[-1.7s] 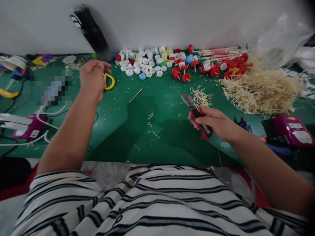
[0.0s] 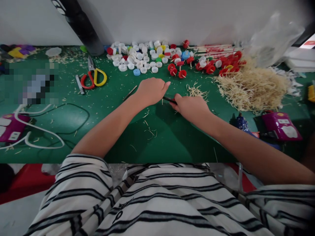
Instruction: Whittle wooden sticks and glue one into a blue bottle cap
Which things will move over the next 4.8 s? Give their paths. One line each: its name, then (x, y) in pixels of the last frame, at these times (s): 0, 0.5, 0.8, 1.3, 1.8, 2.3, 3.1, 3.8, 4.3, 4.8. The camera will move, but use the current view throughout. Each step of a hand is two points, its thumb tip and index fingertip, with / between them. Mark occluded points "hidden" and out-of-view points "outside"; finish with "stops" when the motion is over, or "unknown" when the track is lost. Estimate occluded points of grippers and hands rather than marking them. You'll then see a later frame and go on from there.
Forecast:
red and black utility knife: (174, 102) (174, 103) (174, 105) (171, 105) (168, 105) (174, 110) (172, 102) (174, 107) (175, 110) (181, 111)
left hand: (171, 83)/(160, 94) (169, 83)/(159, 94) (172, 83)/(161, 95) (170, 83)/(160, 95) (164, 84)/(154, 93) (163, 85)/(155, 96) (167, 87)/(159, 97) (166, 89)/(159, 99) (170, 93)/(164, 102) (170, 90)/(164, 99)
right hand: (171, 104)/(177, 102) (172, 105)/(178, 103) (173, 107)/(179, 104) (170, 106)/(175, 105) (168, 107)/(173, 106) (175, 113)/(180, 112) (171, 105)/(176, 101) (174, 110)/(179, 107) (176, 113)/(182, 112) (180, 114)/(187, 112)

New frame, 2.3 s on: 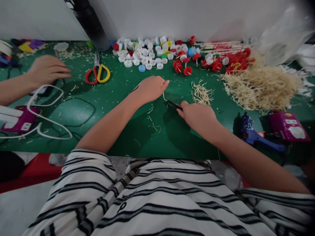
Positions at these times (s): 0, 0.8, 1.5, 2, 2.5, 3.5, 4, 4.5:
red and black utility knife: (178, 107) (176, 100) (179, 104) (180, 107) (185, 108) (181, 105) (180, 109) (183, 106)
short wooden stick: (164, 96) (165, 96) (167, 98) (168, 103) (170, 100) (171, 102) (169, 99) (170, 102)
left hand: (169, 81)/(160, 92) (172, 84)/(164, 93) (171, 86)/(164, 95) (175, 90)/(169, 98) (176, 87)/(168, 96) (173, 83)/(166, 93) (173, 83)/(165, 94) (177, 87)/(168, 96)
right hand: (179, 110)/(184, 110) (175, 102)/(181, 99) (178, 107)/(183, 104) (180, 110)/(186, 109) (184, 111)/(192, 110) (180, 107)/(186, 106) (181, 111)/(186, 111) (182, 109)/(189, 107)

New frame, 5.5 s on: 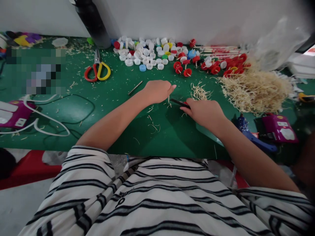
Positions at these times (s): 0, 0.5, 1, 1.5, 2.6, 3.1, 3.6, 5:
red and black utility knife: (184, 105) (179, 103) (180, 106) (179, 102) (175, 103) (174, 105) (180, 113) (173, 165)
right hand: (182, 108)/(189, 106) (179, 106)/(185, 104) (180, 108)/(185, 107) (179, 105)/(185, 104) (174, 106)/(179, 105) (175, 107)/(179, 106) (176, 122)/(182, 120) (180, 172)/(173, 165)

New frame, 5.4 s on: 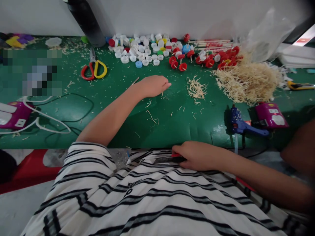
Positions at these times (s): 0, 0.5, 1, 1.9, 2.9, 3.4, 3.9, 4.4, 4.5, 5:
red and black utility knife: (176, 158) (192, 130) (184, 104) (177, 96) (174, 97) (175, 93) (173, 94) (173, 97) stops
left hand: (170, 85)/(162, 92) (169, 85)/(162, 92) (171, 86)/(163, 92) (167, 82)/(164, 86) (169, 82)/(159, 90) (167, 82)/(158, 90) (167, 81)/(158, 90) (166, 81)/(157, 89) (165, 80)/(156, 89) (167, 84)/(159, 91)
right hand: (181, 163)/(179, 161) (186, 143)/(192, 140) (174, 113)/(173, 106) (176, 98)/(176, 96) (174, 98)/(175, 96) (175, 95)/(176, 93) (173, 96)/(173, 93) (173, 99)/(174, 97) stops

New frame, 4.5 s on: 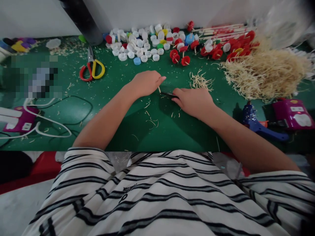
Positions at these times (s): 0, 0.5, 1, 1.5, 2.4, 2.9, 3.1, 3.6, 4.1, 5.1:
red and black utility knife: (174, 96) (175, 96) (176, 96) (180, 94) (179, 95) (178, 95) (179, 95) (179, 97) stops
short wooden stick: (159, 90) (160, 91) (165, 93) (166, 95) (166, 95) (167, 95) (166, 95) (168, 95) stops
left hand: (165, 78)/(156, 88) (167, 81)/(159, 89) (169, 86)/(162, 90) (174, 86)/(166, 89) (176, 83)/(168, 88) (177, 84)/(168, 88) (177, 83)/(168, 88) (170, 79)/(163, 86) (161, 89)/(171, 88) (165, 91)/(166, 94)

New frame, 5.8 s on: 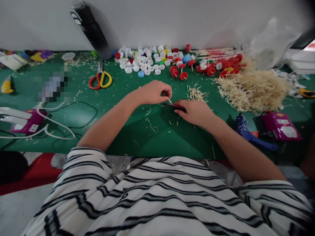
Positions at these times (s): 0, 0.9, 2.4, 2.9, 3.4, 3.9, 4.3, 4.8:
right hand: (177, 110)/(174, 105) (177, 106)/(180, 104) (178, 107)/(181, 105) (180, 111)/(182, 111) (177, 108)/(180, 107) stops

